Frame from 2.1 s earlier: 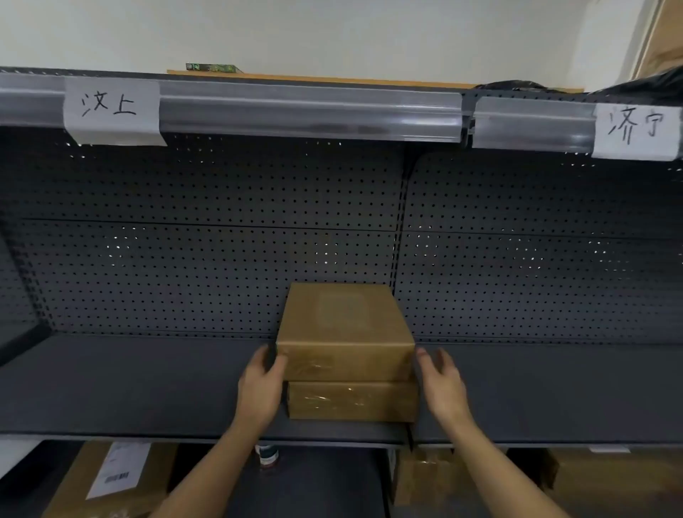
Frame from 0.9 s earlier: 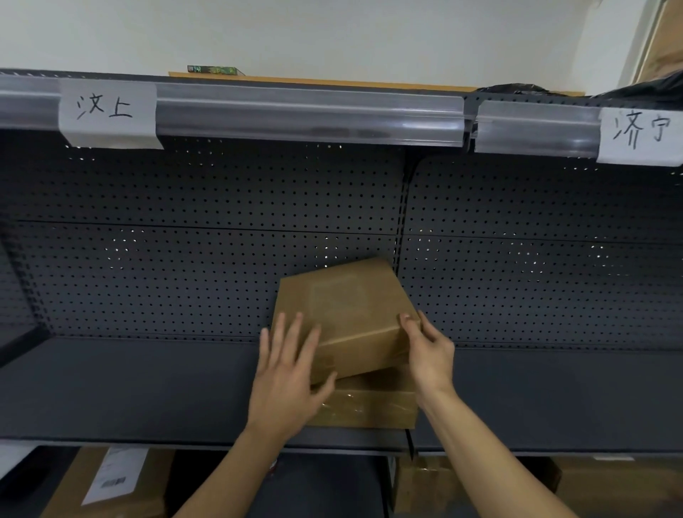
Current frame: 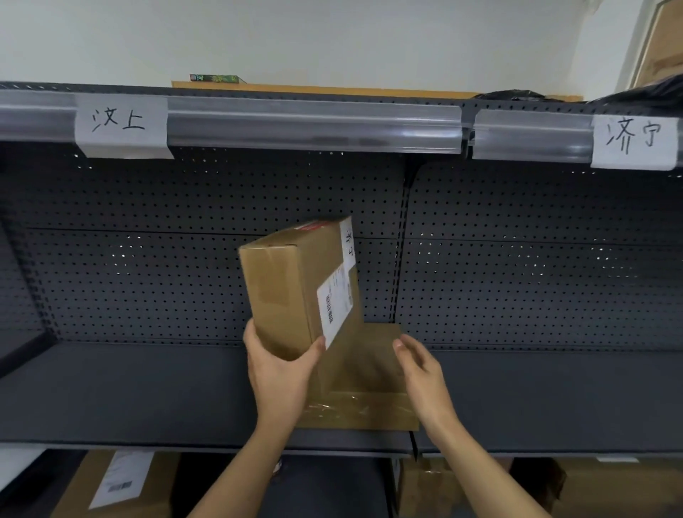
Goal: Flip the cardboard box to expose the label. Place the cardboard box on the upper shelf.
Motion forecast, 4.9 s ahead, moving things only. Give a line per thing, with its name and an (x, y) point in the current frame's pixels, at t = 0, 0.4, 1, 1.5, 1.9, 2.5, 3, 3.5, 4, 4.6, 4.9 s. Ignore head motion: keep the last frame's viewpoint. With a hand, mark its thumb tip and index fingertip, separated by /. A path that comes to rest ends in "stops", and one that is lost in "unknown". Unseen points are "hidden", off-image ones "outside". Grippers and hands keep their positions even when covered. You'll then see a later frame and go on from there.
cardboard box labeled 济宁: (301, 302) (319, 324) (353, 324) (356, 315) (392, 290) (522, 250) (621, 77) (613, 59) (561, 88) (557, 95) (555, 101)
left hand: (327, 338)/(257, 311) (324, 351)/(290, 351) (287, 357)/(245, 338) (291, 362)/(288, 335) (308, 356)/(287, 313) (385, 357)/(351, 279) (490, 124)/(480, 104) outside/(520, 37) (543, 37)/(490, 88) (529, 42)/(482, 70) (513, 60)/(501, 60)
right hand: (395, 340)/(397, 329) (357, 368)/(365, 344) (405, 354)/(426, 325) (424, 347)/(436, 316) (471, 354)/(489, 320) outside outside outside (664, 22)/(648, 62) (662, 16)/(643, 63) (625, 56)/(606, 58)

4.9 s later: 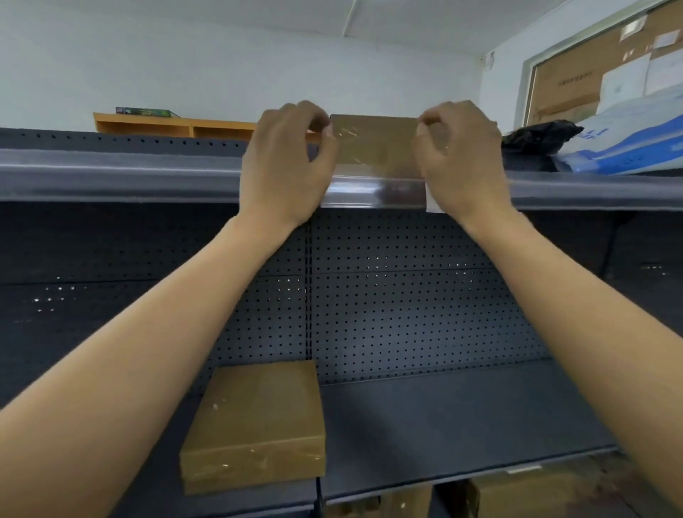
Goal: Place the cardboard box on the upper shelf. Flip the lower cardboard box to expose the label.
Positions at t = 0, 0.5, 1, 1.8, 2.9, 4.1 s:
cardboard box labeled 汶上: (257, 424) (257, 424) (252, 419) (238, 394) (208, 393) outside
left hand: (326, 125)/(326, 123) (240, 393)/(245, 375) (230, 475)/(220, 431) (246, 478)/(224, 406) (201, 422)/(183, 422) outside
right hand: (423, 124)/(418, 123) (299, 384)/(300, 372) (282, 444)/(306, 414) (278, 381)/(305, 366) (273, 425)/(266, 412) outside/(129, 418)

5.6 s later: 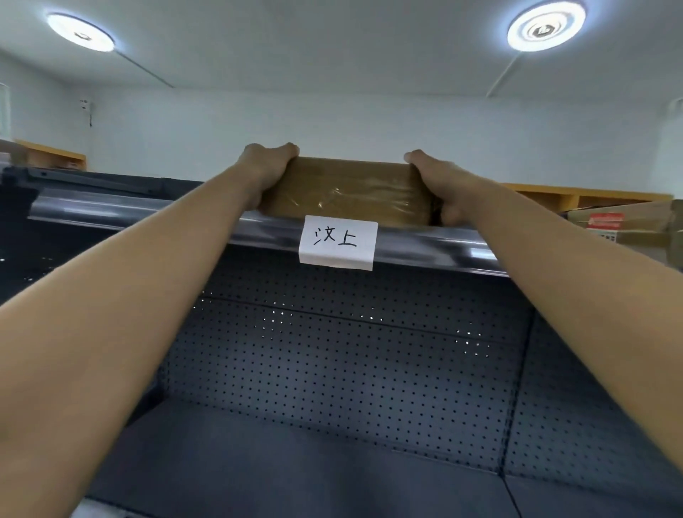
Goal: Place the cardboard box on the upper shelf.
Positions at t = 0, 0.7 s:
cardboard box labeled 汶上: (347, 192) (359, 201)
left hand: (301, 142)/(282, 160) (305, 156)/(276, 162)
right hand: (398, 154)/(401, 181) (409, 154)/(421, 190)

